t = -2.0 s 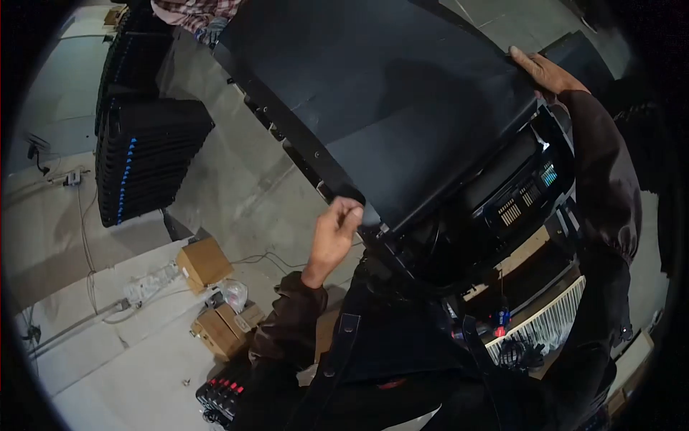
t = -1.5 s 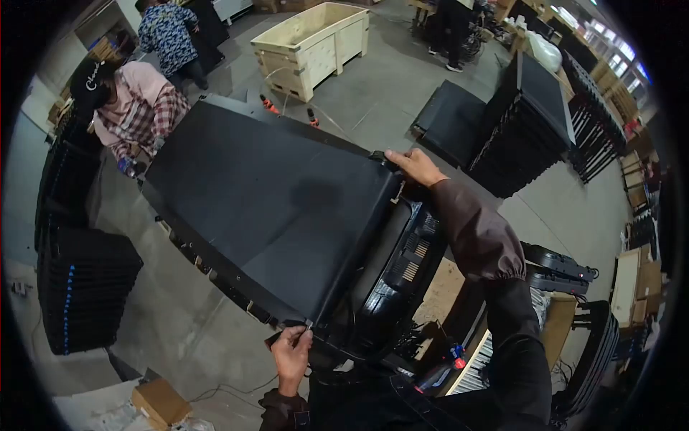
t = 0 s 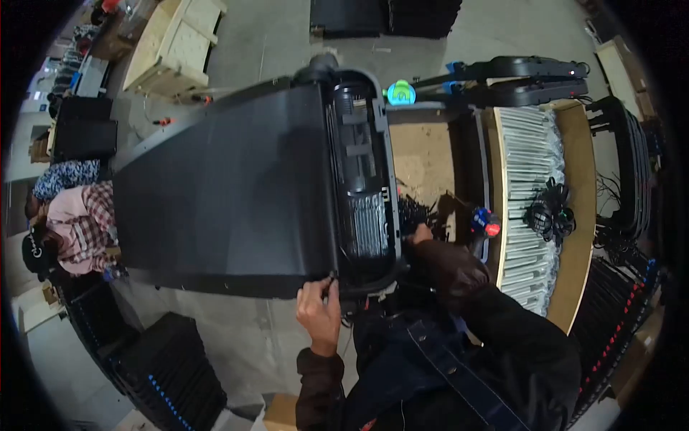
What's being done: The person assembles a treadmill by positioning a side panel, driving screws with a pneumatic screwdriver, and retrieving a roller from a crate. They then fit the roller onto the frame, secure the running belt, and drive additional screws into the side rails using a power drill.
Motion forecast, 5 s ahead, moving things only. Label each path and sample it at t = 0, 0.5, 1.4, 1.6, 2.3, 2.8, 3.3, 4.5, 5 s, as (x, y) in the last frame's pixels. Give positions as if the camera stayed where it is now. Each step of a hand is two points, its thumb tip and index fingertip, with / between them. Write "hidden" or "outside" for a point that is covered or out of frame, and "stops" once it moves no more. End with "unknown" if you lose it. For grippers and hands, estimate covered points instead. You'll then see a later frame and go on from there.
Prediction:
blue cordless drill with long bit: (483, 223) (483, 223) (483, 223) (483, 223) (483, 223) (483, 223) (483, 223) (483, 223) (497, 241)
black bolt: hidden hidden (345, 338) (354, 315) (358, 287) hidden hidden hidden hidden
left hand: (334, 284)/(329, 284) (331, 295)/(326, 289) (342, 337)/(342, 336) (344, 313)/(344, 309) (328, 280)/(338, 276) (335, 282)/(337, 283) (332, 280)/(334, 278) (352, 309)/(357, 300) (407, 347)/(412, 341)
right hand: (404, 239)/(414, 234) (403, 236)/(414, 232) (355, 346)/(352, 339) (365, 323)/(368, 318) (372, 296)/(373, 289) (374, 290)/(371, 284) (371, 293)/(370, 283) (403, 298)/(417, 284) (478, 259)/(486, 245)

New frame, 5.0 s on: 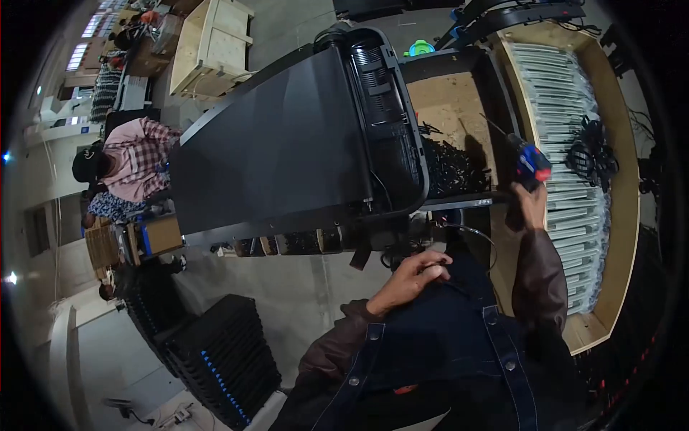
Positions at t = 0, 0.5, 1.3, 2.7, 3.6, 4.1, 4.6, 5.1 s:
blue cordless drill with long bit: (530, 165) (487, 214) (469, 186) (520, 161) (516, 170) stops
left hand: (441, 268)/(447, 263) (451, 231)/(453, 227) (492, 193)/(489, 184) (457, 239)/(458, 231) (362, 204)/(369, 196) stops
right hand: (514, 185)/(521, 172) (481, 245)/(477, 225) (475, 218)/(462, 194) (513, 179)/(524, 174) (400, 212)/(403, 207) (406, 209)/(404, 198) (401, 206)/(403, 200) (405, 211)/(402, 198)

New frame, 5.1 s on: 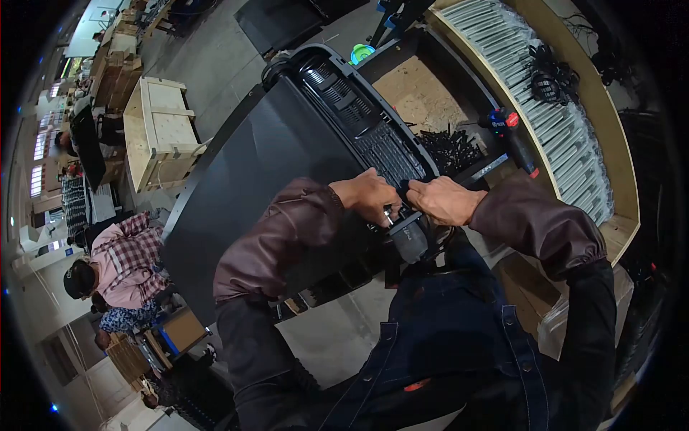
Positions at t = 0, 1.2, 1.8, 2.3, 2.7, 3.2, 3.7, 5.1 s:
blue cordless drill with long bit: (505, 123) (533, 130) (497, 175) (487, 171) (490, 174) (504, 213) (485, 170) (498, 121)
left hand: (382, 224)/(388, 216) (370, 188)/(365, 178) (462, 208)/(474, 206) (465, 192)/(473, 207) (453, 198)/(470, 214) (464, 220)/(477, 236) (450, 200)/(475, 208) (478, 243)/(480, 236)
right hand: (427, 210)/(419, 199) (527, 151)/(529, 134) (504, 201)/(491, 185) (498, 186)/(487, 169) (501, 173)/(477, 154) (514, 202)/(489, 186) (502, 201)/(480, 177) (510, 131)/(517, 122)

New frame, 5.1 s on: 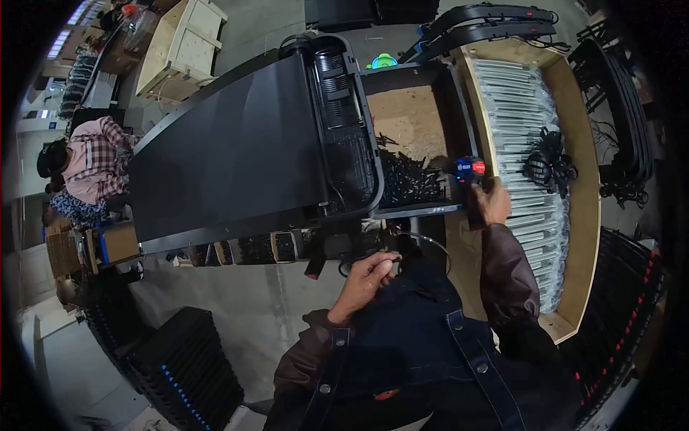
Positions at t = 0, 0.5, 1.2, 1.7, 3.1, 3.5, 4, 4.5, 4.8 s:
blue cordless drill with long bit: (469, 172) (461, 165) (461, 165) (461, 165) (470, 217) (453, 212) (451, 193) (445, 185) (446, 184)
left hand: (390, 263)/(398, 260) (343, 241)/(344, 233) (315, 198)/(330, 197) (314, 207)/(325, 204) (320, 201)/(324, 200) (323, 204)/(326, 196) (316, 205)/(326, 194) (314, 205)/(330, 191) (311, 146)/(311, 129)
right hand: (477, 186)/(488, 182) (354, 245)/(353, 240) (355, 208)/(356, 204) (349, 214)/(347, 206) (462, 238)/(466, 221) (443, 237)/(441, 219) (444, 221)/(444, 203) (441, 213)/(440, 199) (439, 211)/(440, 198)

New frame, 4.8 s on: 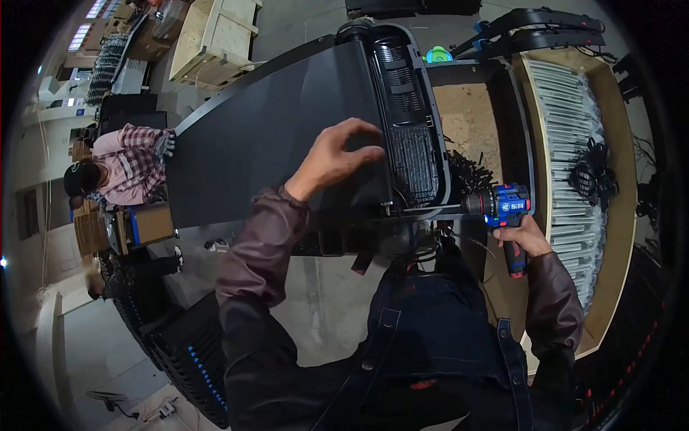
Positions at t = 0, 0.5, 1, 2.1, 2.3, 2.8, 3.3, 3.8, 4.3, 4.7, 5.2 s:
blue cordless drill with long bit: (505, 205) (512, 204) (532, 176) (497, 210) stops
left hand: (382, 164)/(380, 144) (364, 208)/(354, 190) (365, 199)/(351, 181) (240, 206)/(230, 190) (241, 205)/(230, 188) (236, 231)/(229, 214) (246, 249)/(238, 235) (242, 271)/(239, 263) (262, 275)/(269, 273) (254, 271)/(258, 273) (254, 278)/(261, 270)
right hand: (496, 232)/(498, 217) (507, 230)/(511, 207) (523, 184)/(530, 180) (385, 204)/(393, 198) (387, 210)/(395, 205) (391, 231)/(398, 230) (379, 225)/(385, 225) (324, 243)/(323, 244) (269, 273)/(270, 274) (248, 283)/(255, 278) (255, 281)/(256, 272)

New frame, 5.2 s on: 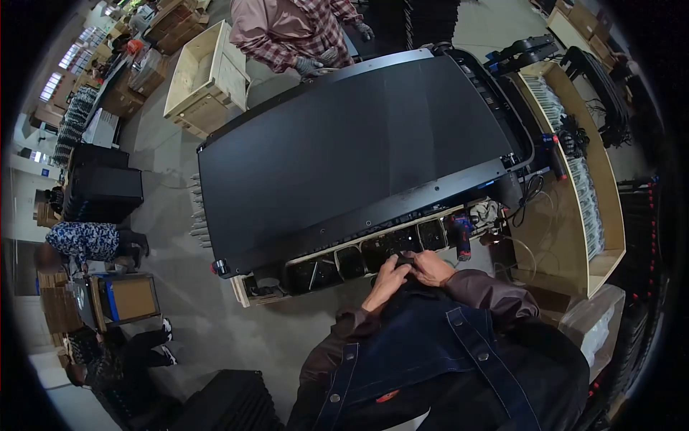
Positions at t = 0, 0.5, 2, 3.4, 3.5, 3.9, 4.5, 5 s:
black treadmill deck: (355, 156) (366, 155) (421, 102) (434, 125) stops
blue cordless drill with short bit: (461, 227) (461, 227) hidden (471, 212) (475, 209) (531, 215) (525, 197) (535, 193)
black triangular metal bracket: (407, 260) (442, 219) (449, 109) stops
small screw: hidden hidden hidden hidden hidden hidden (477, 212) (503, 197)
left hand: (405, 264)/(406, 255) (351, 253)/(339, 225) (328, 52)/(315, 62) (456, 222)/(455, 219) (453, 222)/(451, 219) (452, 222)/(450, 219) (470, 205)/(473, 206) (499, 198)/(503, 199)
right hand: (407, 268)/(403, 257) (448, 213)/(436, 214) (487, 178)/(479, 172) (466, 223)/(482, 206) (473, 222)/(487, 204) (546, 221)/(526, 207) (530, 213)/(523, 203) (542, 209)/(530, 193)

